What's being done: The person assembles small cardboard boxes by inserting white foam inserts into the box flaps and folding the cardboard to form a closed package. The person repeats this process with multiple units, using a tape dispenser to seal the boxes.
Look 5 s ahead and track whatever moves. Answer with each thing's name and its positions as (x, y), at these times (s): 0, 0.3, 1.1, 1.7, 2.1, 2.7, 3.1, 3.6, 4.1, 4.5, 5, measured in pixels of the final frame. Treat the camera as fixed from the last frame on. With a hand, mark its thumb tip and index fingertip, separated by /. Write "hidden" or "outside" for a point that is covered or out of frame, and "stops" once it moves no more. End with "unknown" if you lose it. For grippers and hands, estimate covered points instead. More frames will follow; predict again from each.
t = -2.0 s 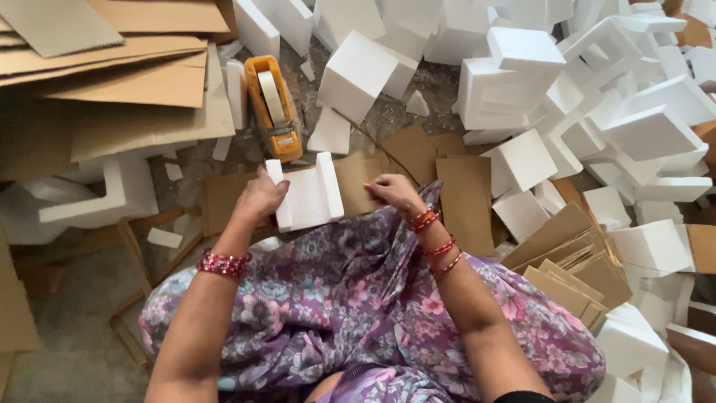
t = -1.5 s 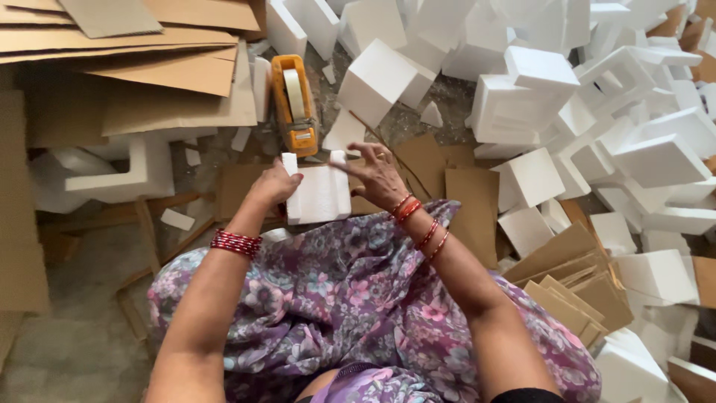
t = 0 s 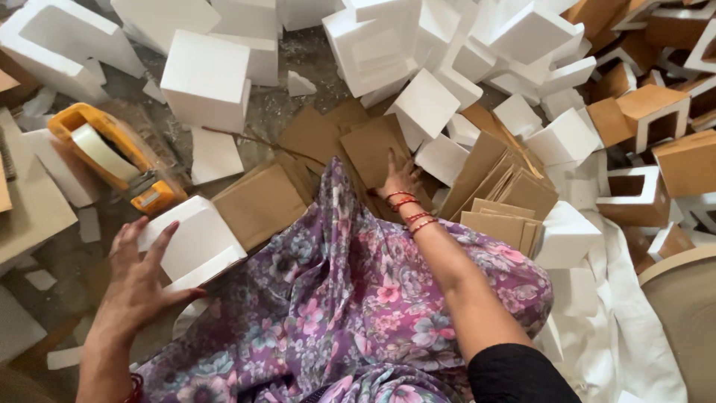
white U-shaped foam insert: (195, 243) (194, 239) (168, 268) (178, 281) (183, 295) (197, 291) (197, 295) (198, 298) (197, 302) (229, 285) (231, 272)
orange-brown cardboard sheet: (378, 157) (372, 158) (197, 240) (185, 240) (182, 241) (201, 243) (195, 251) (197, 257) (197, 263) (202, 259) (206, 265)
left hand: (203, 294)/(176, 224) (205, 291)/(174, 222) (201, 292)/(181, 246) (191, 281)/(176, 234) (165, 260)/(172, 246) (193, 266)/(166, 233) (179, 256)/(164, 235) (182, 265)/(163, 241) (188, 260)/(171, 241) (189, 257)/(168, 237) (182, 262)/(167, 240)
right hand: (371, 193)/(392, 149) (377, 181)/(388, 147) (261, 210)/(245, 206) (231, 237)/(224, 208) (231, 231)/(224, 214) (239, 233)/(233, 225) (236, 233)/(233, 233) (233, 223)/(237, 227) (226, 226)/(226, 230) (232, 225)/(223, 222) (231, 228)/(233, 232)

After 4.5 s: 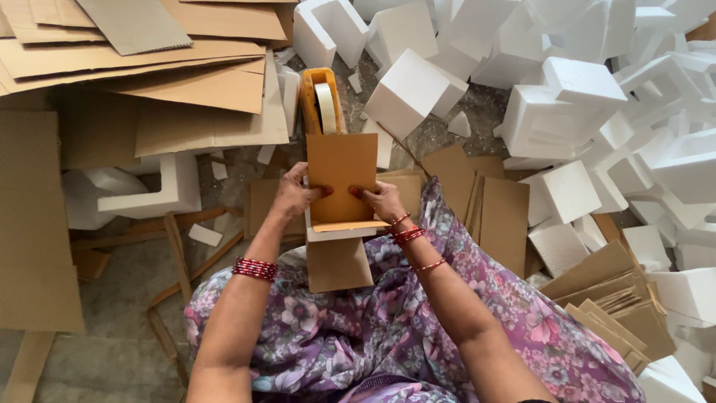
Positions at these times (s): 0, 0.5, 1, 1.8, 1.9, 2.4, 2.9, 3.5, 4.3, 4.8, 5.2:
white U-shaped foam insert: (336, 232) (341, 223) (340, 205) stops
left hand: (330, 191)/(325, 170) (324, 192)/(326, 170) (328, 177)/(324, 172) (323, 179)/(328, 161) (323, 178)/(329, 162) (332, 178)/(330, 162) (328, 180)/(325, 167) (317, 169)/(317, 155) (318, 172)/(317, 163) (318, 173)/(319, 166) (329, 186)/(323, 166)
right hand: (360, 190)/(355, 185) (355, 193)/(352, 198) (351, 200)/(359, 201) (358, 203)/(357, 200) (352, 208)/(343, 203) (350, 197)/(341, 190) (369, 179)/(371, 174) (344, 187)/(342, 166) (336, 182)/(336, 166) stops

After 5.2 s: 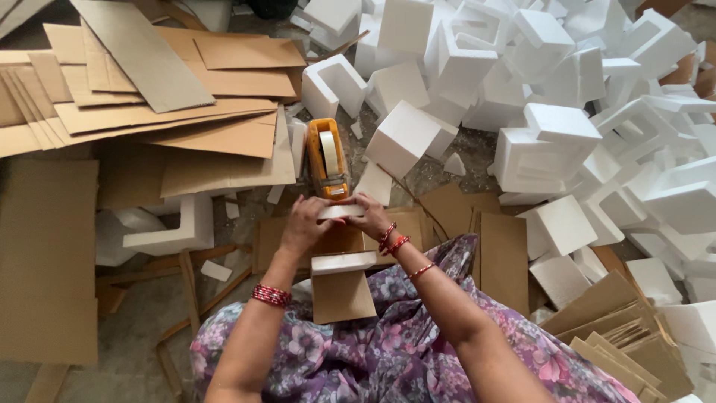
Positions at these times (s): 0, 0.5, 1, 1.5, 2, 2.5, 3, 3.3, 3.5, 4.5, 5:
white U-shaped foam insert: (342, 237) (345, 237) (341, 236) (341, 236) (338, 236) (333, 245) (337, 247) stops
tan cardboard wrapper strip: (342, 297) (345, 296) (340, 296) (337, 272) (335, 273) (328, 282) (336, 300) stops
left hand: (335, 221)/(329, 203) (324, 217)/(334, 201) (320, 219)/(331, 203) (320, 221)/(331, 206) (318, 222)/(331, 206) (316, 228)/(329, 212) (316, 229)/(329, 214) (318, 231)/(331, 216) (317, 233)/(331, 217) (324, 231)/(337, 212) (326, 232)/(336, 209)
right hand: (342, 218)/(343, 203) (343, 220)/(349, 192) (384, 300)/(368, 285) (359, 263)/(361, 260) (352, 269)/(349, 255) (349, 275)/(331, 258) (310, 277)/(310, 273) (314, 273)/(315, 267) (312, 274)/(313, 271) (344, 177)/(346, 179) (353, 200)/(354, 203)

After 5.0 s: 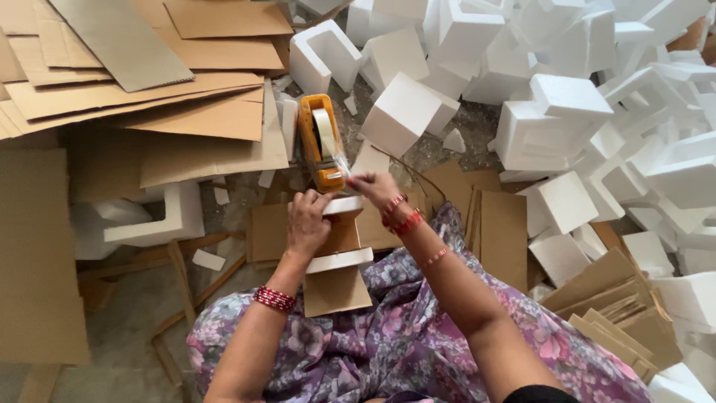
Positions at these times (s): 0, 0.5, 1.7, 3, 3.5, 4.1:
white U-shaped foam insert: (339, 233) (339, 233) (338, 236) (341, 232) (350, 228) (356, 228)
tan cardboard wrapper strip: (336, 291) (338, 289) (340, 288) (340, 285) (346, 288) (356, 293)
left hand: (324, 217)/(335, 193) (322, 219)/(332, 196) (318, 219)/(332, 198) (318, 216)/(330, 199) (322, 209)/(331, 192) (346, 212)/(340, 191)
right hand: (351, 182)/(352, 185) (359, 228)/(360, 228) (333, 172)/(333, 184) (342, 211)/(344, 180) (373, 169)/(366, 161) (346, 179)/(347, 182)

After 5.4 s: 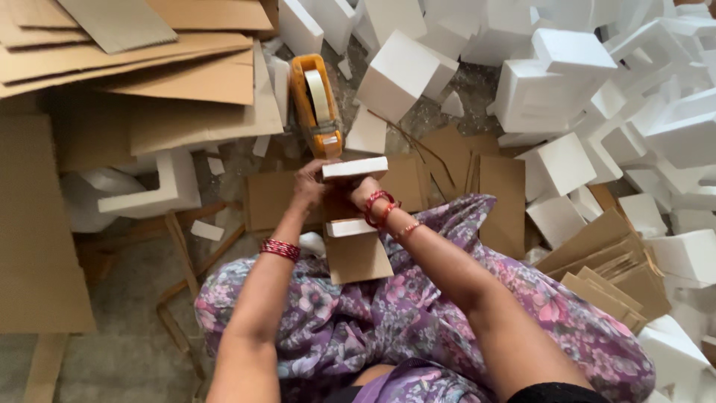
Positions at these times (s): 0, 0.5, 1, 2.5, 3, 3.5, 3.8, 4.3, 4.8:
white U-shaped foam insert: (354, 198) (356, 207) (358, 208) (362, 212) (371, 210) (367, 196) (372, 193) (373, 183) (373, 179)
orange-brown cardboard sheet: (341, 201) (354, 207) (356, 208) (360, 213) (370, 209) (366, 185) (374, 175) (385, 166) (378, 184)
tan cardboard wrapper strip: (358, 259) (361, 266) (364, 265) (366, 267) (350, 272) (338, 264) (344, 261) (334, 237) (339, 196)
left hand: (337, 186)/(338, 165) (341, 193)/(339, 170) (344, 193)/(341, 178) (350, 202)/(343, 180) (351, 194)/(348, 182) (336, 189)/(341, 197) (341, 180)/(346, 195) (321, 169)/(340, 190) (330, 170)/(354, 173)
right hand: (344, 194)/(347, 188) (325, 143)/(331, 154) (325, 148)/(328, 155) (367, 192)/(359, 175) (390, 191)/(396, 173) (395, 183)/(393, 170) (389, 177)/(399, 163) (396, 174)/(411, 162) (387, 179)/(410, 170)

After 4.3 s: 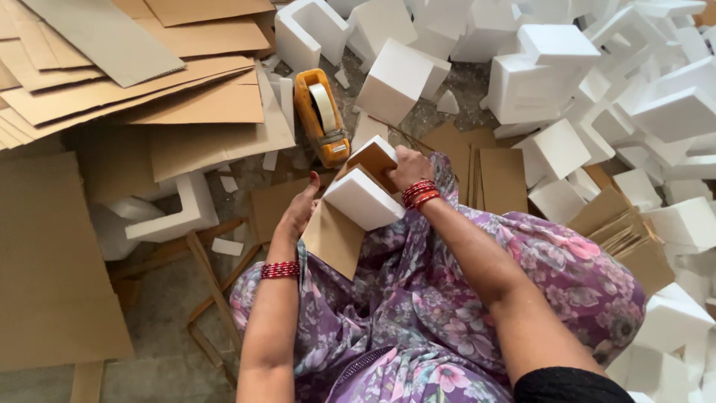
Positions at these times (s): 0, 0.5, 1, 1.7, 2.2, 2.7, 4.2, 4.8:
white U-shaped foam insert: (365, 184) (364, 178) (340, 194) (332, 194) (331, 201) (327, 202) (331, 203) (329, 210)
orange-brown cardboard sheet: (375, 166) (368, 183) (338, 197) (331, 196) (330, 203) (327, 202) (333, 203) (330, 209)
tan cardboard wrapper strip: (332, 238) (333, 198) (308, 182) (323, 159) (325, 166) (324, 165) (330, 167) (323, 174)
left hand: (314, 175)/(335, 194) (320, 173)/(345, 175) (316, 203)/(309, 171) (310, 179)/(318, 157) (308, 184)/(319, 166) (306, 186)/(319, 166) (308, 187)/(325, 164) (308, 196)/(323, 172)
right hand: (387, 172)/(400, 160) (378, 178)/(399, 168) (365, 201)/(375, 209) (336, 179)/(329, 153) (340, 182)/(331, 161) (329, 129)/(333, 140) (343, 186)/(348, 177) (323, 147)/(325, 160)

